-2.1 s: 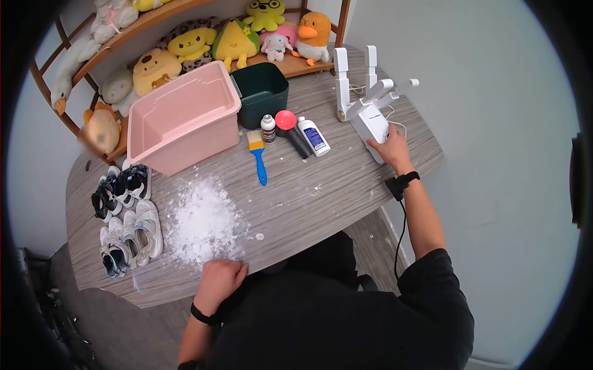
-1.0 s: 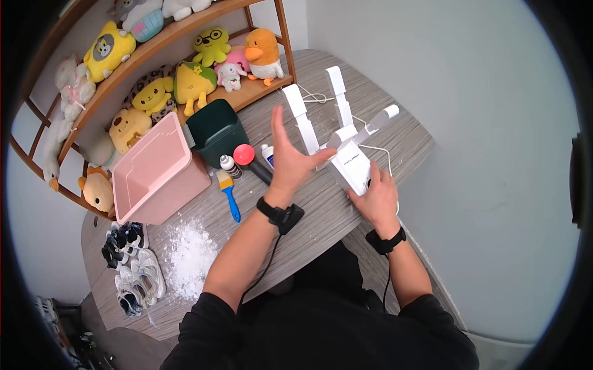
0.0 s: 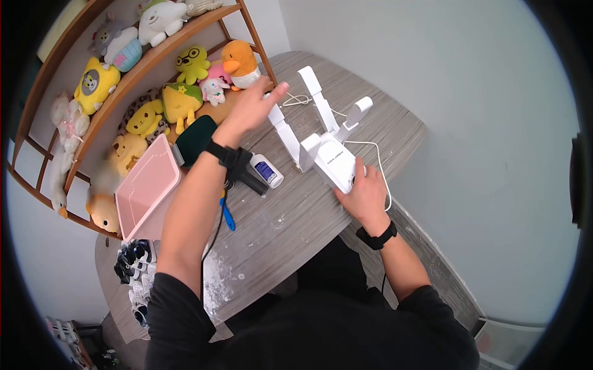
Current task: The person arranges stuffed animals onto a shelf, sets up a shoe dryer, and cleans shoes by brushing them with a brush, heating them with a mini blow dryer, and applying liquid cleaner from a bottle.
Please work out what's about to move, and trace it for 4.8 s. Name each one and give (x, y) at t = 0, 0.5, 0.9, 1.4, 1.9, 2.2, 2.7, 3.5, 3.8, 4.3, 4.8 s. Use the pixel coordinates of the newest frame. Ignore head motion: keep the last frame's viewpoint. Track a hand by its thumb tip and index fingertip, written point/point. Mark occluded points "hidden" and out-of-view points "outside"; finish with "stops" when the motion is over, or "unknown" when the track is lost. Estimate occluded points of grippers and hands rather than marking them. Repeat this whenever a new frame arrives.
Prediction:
white folding shoe dryer: (334, 160) (335, 160) (335, 160) (334, 161) (332, 160) (332, 159) (329, 164) (326, 166) (322, 162) (337, 168) (337, 177)
left hand: (289, 89)/(268, 81) (316, 62)/(296, 56) (375, 106)/(361, 73) (360, 108)/(340, 71) (303, 157)/(266, 105) (313, 152)/(262, 110) (298, 148)/(282, 128) (321, 187)/(317, 152) (323, 79)/(288, 80) (372, 137)/(345, 92) (368, 163)/(353, 90)
right hand: (340, 193)/(360, 159) (339, 191)/(360, 158) (339, 190)/(360, 158) (338, 191)/(359, 158) (336, 191)/(359, 156) (337, 190)/(359, 156) (347, 177)/(359, 156) (334, 182)/(348, 154) (327, 192)/(347, 155) (325, 184)/(350, 151) (345, 179)/(358, 170)

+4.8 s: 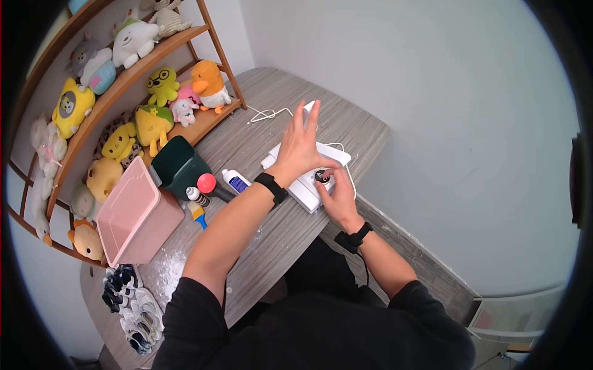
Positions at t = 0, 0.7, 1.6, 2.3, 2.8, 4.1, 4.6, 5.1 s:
white folding shoe dryer: (308, 182) (299, 158) (301, 159) (282, 111) (275, 83) (265, 90) stops
dark green bin: (180, 166) (180, 166) (180, 166) (180, 166) (180, 166) (180, 168) (174, 146) (195, 285)
left hand: (335, 166)/(316, 100) (346, 162)/(338, 115) (317, 198)/(317, 182) (227, 298)/(217, 288) (213, 307)/(203, 300) (223, 323)/(206, 310) (220, 323)/(206, 310) (218, 318)/(211, 313)
right hand: (316, 184)/(327, 174) (321, 184)/(344, 167) (311, 207)/(318, 164) (292, 140)/(289, 108) (281, 101)/(282, 78) (195, 171)/(188, 165) (199, 169)/(198, 166) (204, 286)/(193, 275)

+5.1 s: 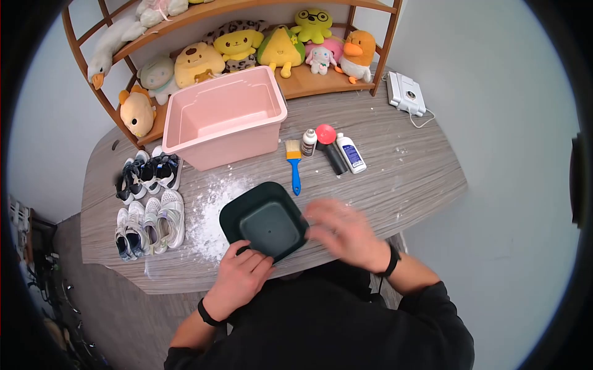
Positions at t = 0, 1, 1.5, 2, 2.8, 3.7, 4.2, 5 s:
dark green bin: (264, 222) (260, 213) (260, 213) (260, 213) (260, 213) (270, 208) (328, 144) (337, 135)
black and red mini blow dryer: (330, 147) (244, 210) (280, 227) stops
small dark bottle with white cap: (309, 142) (309, 142) (281, 178) (243, 230) (251, 229) stops
white cleaner bottle with blue label: (351, 154) (351, 154) (350, 152) (343, 141) (247, 220) (247, 220) (313, 156) (376, 97)
blue-handled brush: (295, 166) (295, 166) (295, 166) (295, 166) (296, 156) (389, 132) stops
left hand: (273, 269)/(270, 261) (280, 147)/(284, 130) (309, 144)/(311, 139) (239, 243)/(241, 214) (239, 264)/(233, 237) (248, 252)/(236, 238) (285, 217)/(288, 190) (340, 170)/(326, 118)
right hand: (309, 231)/(306, 214) (263, 226)/(265, 206) (346, 173)/(355, 158) (349, 161)/(356, 148) (291, 175)/(307, 170) (291, 256)/(284, 227) (354, 178)/(363, 165) (370, 115)/(381, 98)

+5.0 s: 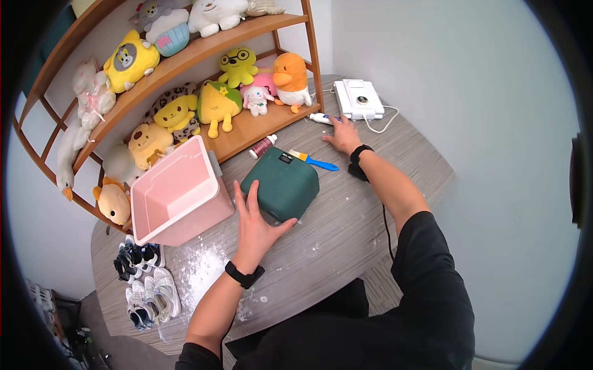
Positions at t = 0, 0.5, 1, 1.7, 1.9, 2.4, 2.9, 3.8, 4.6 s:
dark green bin: (281, 184) (277, 190) (299, 149) (301, 142) stops
white cleaner bottle with blue label: (322, 118) (349, 146) stops
pink plastic tub: (179, 192) (179, 192) (179, 192) (179, 192) (179, 192) (181, 193) (221, 243) (220, 246) (225, 245)
pair of beige knit sneakers: (162, 295) (162, 295) (162, 295) (162, 295) (162, 295) (162, 295) (162, 293) (260, 245) (251, 253)
left hand: (290, 222)/(254, 179) (279, 225)/(251, 186) (304, 177)/(274, 141) (251, 335)/(236, 325) (254, 332)/(237, 326) (249, 332)/(234, 326) (182, 316)/(165, 306) (264, 276)/(246, 257) (161, 325)/(145, 317)
right hand: (323, 140)/(330, 116) (272, 151)/(267, 142) (321, 140)/(313, 130) (309, 277)/(311, 260) (275, 300)/(274, 282) (197, 214)/(193, 205) (269, 279)/(257, 274) (265, 293)/(256, 258) (277, 279)/(258, 264)

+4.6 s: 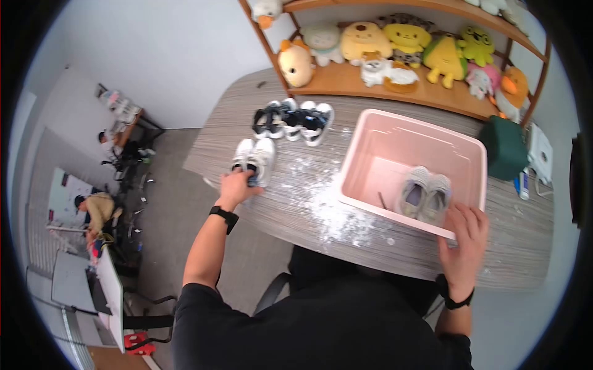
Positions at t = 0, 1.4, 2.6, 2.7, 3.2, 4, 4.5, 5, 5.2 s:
pink plastic tub: (413, 173) (410, 173) (416, 164) (415, 165) (415, 170) (421, 171) (416, 169) (367, 165) (315, 154)
pair of white and blue sneakers: (252, 161) (422, 169) (422, 169) (422, 169) (422, 169) hidden hidden hidden hidden
pair of black and white sneakers with blue tags: (308, 122) (313, 122) (456, 192) (460, 197) (231, 80) stops
pair of dark strap sneakers with white soles: (271, 119) (271, 119) (271, 119) (271, 119) (272, 117) (415, 161) (401, 154) (329, 147) (275, 136)
left hand: (259, 192)/(249, 174) (302, 138)/(301, 115) (447, 215)/(451, 205) (445, 218)/(457, 192) (280, 143)/(272, 130) (412, 203)/(419, 149) (383, 208)/(410, 190) (316, 204)/(332, 190) (275, 184)/(283, 168)
right hand: (442, 234)/(450, 211) (443, 238)/(450, 230) (442, 229)/(477, 197) (445, 228)/(477, 197) (448, 229)/(480, 199) (441, 235)/(481, 206) (423, 257)/(443, 231) (422, 253)/(439, 227) (417, 250)/(434, 224)

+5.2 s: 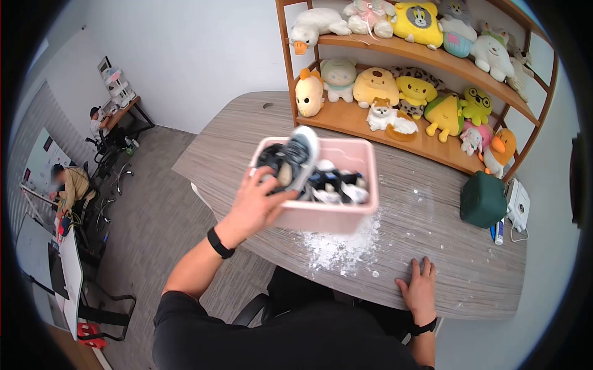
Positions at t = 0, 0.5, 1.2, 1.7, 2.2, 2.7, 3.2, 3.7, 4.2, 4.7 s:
pink plastic tub: (317, 185) (226, 127) (242, 107) (238, 108) (235, 109) (232, 112) stops
pair of dark strap sneakers with white soles: (287, 161) (212, 118) (226, 93) (224, 96) (220, 99) (215, 107) stops
white and orange cat plush: (392, 120) (392, 120) (392, 120) (392, 120) (392, 120) (392, 120) (397, 124) (360, 181) (351, 190) (351, 190)
pale orange chick plush: (309, 92) (309, 92) (309, 92) (309, 92) (309, 92) (309, 92) (309, 92) (309, 92) (311, 95) (345, 108)
left hand: (282, 207)/(294, 193) (233, 123)/(232, 122) (224, 105)/(227, 103) (219, 113)/(224, 103) (228, 120)/(227, 108) (254, 107)/(249, 100) (386, 122)/(390, 103) (342, 177)/(346, 158) (316, 96)/(312, 77) (335, 118)/(344, 101)
right hand: (399, 283)/(416, 261) (395, 277)/(414, 257) (394, 277)/(413, 256) (396, 277)/(414, 255) (393, 275)/(413, 255) (392, 274)/(413, 255) (391, 273)/(413, 253) (395, 272)/(413, 249) (437, 168)/(442, 156) (409, 92)/(418, 64)

